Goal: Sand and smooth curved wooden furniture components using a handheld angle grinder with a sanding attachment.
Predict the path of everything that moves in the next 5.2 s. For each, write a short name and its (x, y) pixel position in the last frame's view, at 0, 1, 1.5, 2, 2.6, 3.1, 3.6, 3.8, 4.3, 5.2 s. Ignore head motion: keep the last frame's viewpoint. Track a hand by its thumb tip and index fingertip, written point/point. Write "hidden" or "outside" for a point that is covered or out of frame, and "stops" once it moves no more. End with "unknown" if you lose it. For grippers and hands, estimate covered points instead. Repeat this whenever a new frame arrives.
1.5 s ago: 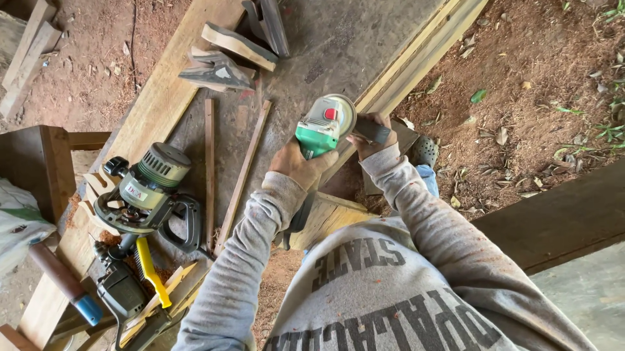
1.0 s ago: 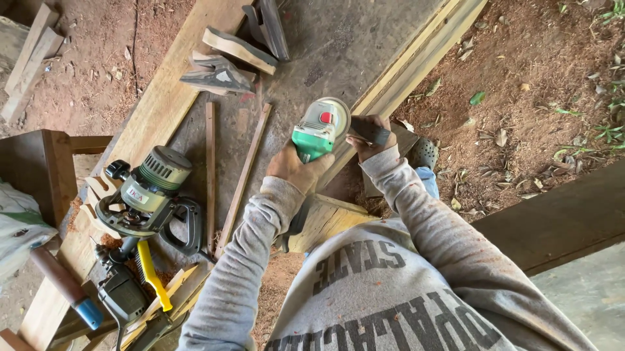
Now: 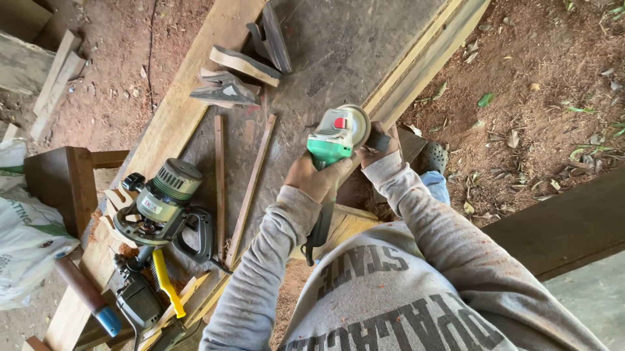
green and silver angle grinder: (331, 144) (330, 156) (318, 154) (333, 173) (331, 168) (317, 164) (319, 163) (324, 163) (330, 161) (333, 157)
curved notched wooden piece with dark faces: (375, 140) (371, 141) (363, 137) (366, 140) (365, 142) (353, 145) (357, 146) (365, 144) (372, 146) (377, 148)
left hand: (362, 165)/(339, 160) (358, 178)/(331, 174) (346, 171)/(315, 169) (356, 192)/(321, 185) (353, 185)/(320, 178) (348, 178)/(314, 174) (346, 177)/(315, 175) (357, 178)/(330, 175) (358, 176)/(337, 178) (362, 171)/(337, 174)
right hand: (354, 144)/(364, 133) (357, 143)/(358, 131) (343, 146)/(349, 132) (344, 147)/(352, 137) (346, 149)/(350, 138) (348, 151)/(349, 139) (348, 150)/(349, 137) (353, 144)/(355, 133) (361, 149)/(359, 131) (364, 144)/(364, 140)

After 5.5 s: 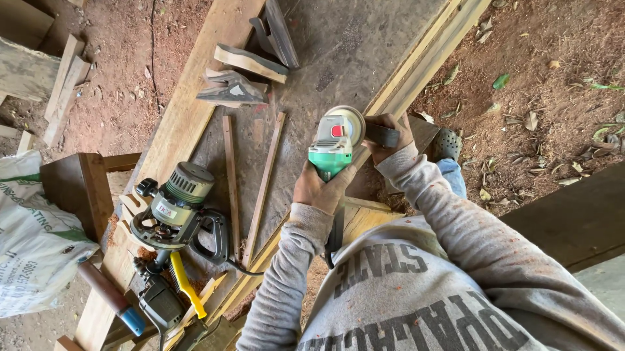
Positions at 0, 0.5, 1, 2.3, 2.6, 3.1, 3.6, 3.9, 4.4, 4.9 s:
green and silver angle grinder: (332, 153) (316, 152) (340, 149) (336, 145) (325, 143) (339, 161) (350, 147) (345, 143) (344, 145) (342, 147)
curved notched wooden piece with dark faces: (378, 135) (375, 134) (387, 139) (392, 137) (389, 137) (407, 139) (410, 144) (411, 143) (413, 144) (405, 144)
left hand: (361, 167)/(333, 167) (348, 163)/(328, 167) (370, 164)/(338, 164) (362, 164)/(338, 161) (357, 158)/(339, 159) (366, 179)/(343, 174) (376, 165)/(354, 159) (368, 163)/(351, 159) (368, 161)/(351, 157) (362, 162)/(340, 162)
right hand: (360, 137)/(365, 123) (361, 144)/(366, 126) (368, 138)/(378, 131) (370, 140)/(380, 123) (370, 142)/(379, 121) (404, 148)/(415, 129) (398, 151)/(410, 134) stops

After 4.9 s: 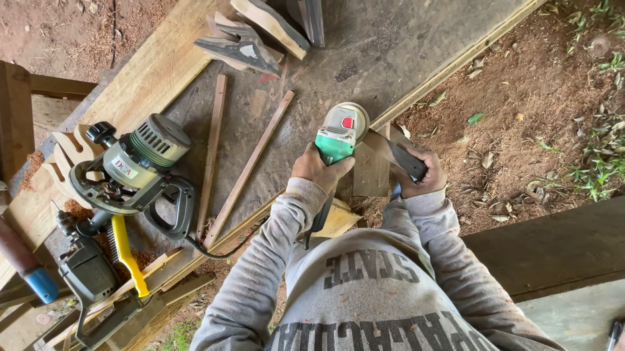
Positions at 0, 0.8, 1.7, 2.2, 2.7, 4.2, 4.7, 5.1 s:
green and silver angle grinder: (337, 141) (261, 210) (247, 219) (246, 223) (254, 221) (339, 180) (329, 169) (324, 162)
curved notched wooden piece with dark faces: (395, 154) (385, 150) (384, 148) (382, 146) (360, 140) (380, 170) (379, 169) (373, 165)
left hand: (356, 162)/(328, 156) (284, 223)/(273, 226) (271, 228)/(261, 235) (271, 232)/(261, 238) (280, 231)/(267, 237) (350, 216)/(325, 189) (348, 199)/(323, 178) (333, 194)/(309, 175)
right hand: (387, 162)/(406, 149) (402, 159)/(394, 151) (422, 169)/(410, 142) (421, 161)/(394, 149) (378, 146)/(374, 140) (361, 172)/(371, 157) (358, 173)/(369, 152) (358, 172)/(371, 150)

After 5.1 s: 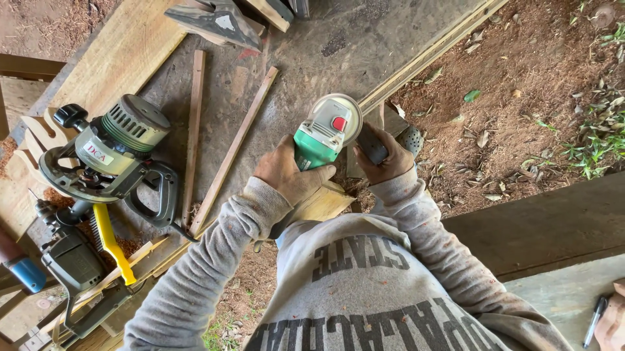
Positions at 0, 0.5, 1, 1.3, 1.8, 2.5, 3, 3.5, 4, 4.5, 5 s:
green and silver angle grinder: (320, 140) (311, 126) (322, 137) (321, 135) (280, 148) (237, 197) (242, 169) (303, 120) (317, 117) (318, 113) (315, 110)
curved notched wooden piece with dark faces: (368, 142) (368, 139) (376, 143) (373, 144) (366, 137) (373, 135) (351, 122) (358, 123) (360, 115) (355, 110) (359, 104)
left hand: (330, 172)/(305, 154) (332, 153)/(309, 139) (340, 167)/(312, 145) (338, 161)/(310, 141) (296, 174)/(292, 159) (255, 215)/(247, 202) (273, 185)/(255, 176) (319, 145)/(296, 139) (332, 145)/(305, 139) (334, 139)/(309, 135) (329, 135)/(307, 134)
right hand: (353, 150)/(366, 128) (353, 151)/(368, 130) (357, 152)/(371, 129) (358, 153)/(371, 129) (370, 163)/(375, 135) (380, 169)/(396, 132) (374, 131)/(359, 141) (367, 136)/(359, 143) (366, 133)/(360, 143) (358, 127)/(348, 155) (361, 126)/(359, 149)

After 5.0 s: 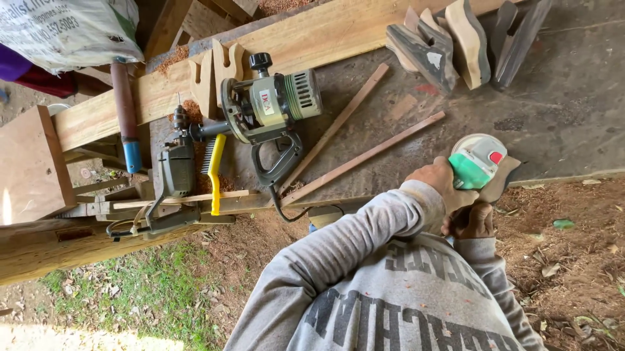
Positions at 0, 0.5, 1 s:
right hand: (485, 201)/(465, 217) (446, 213)/(456, 222) (473, 211)/(484, 212)

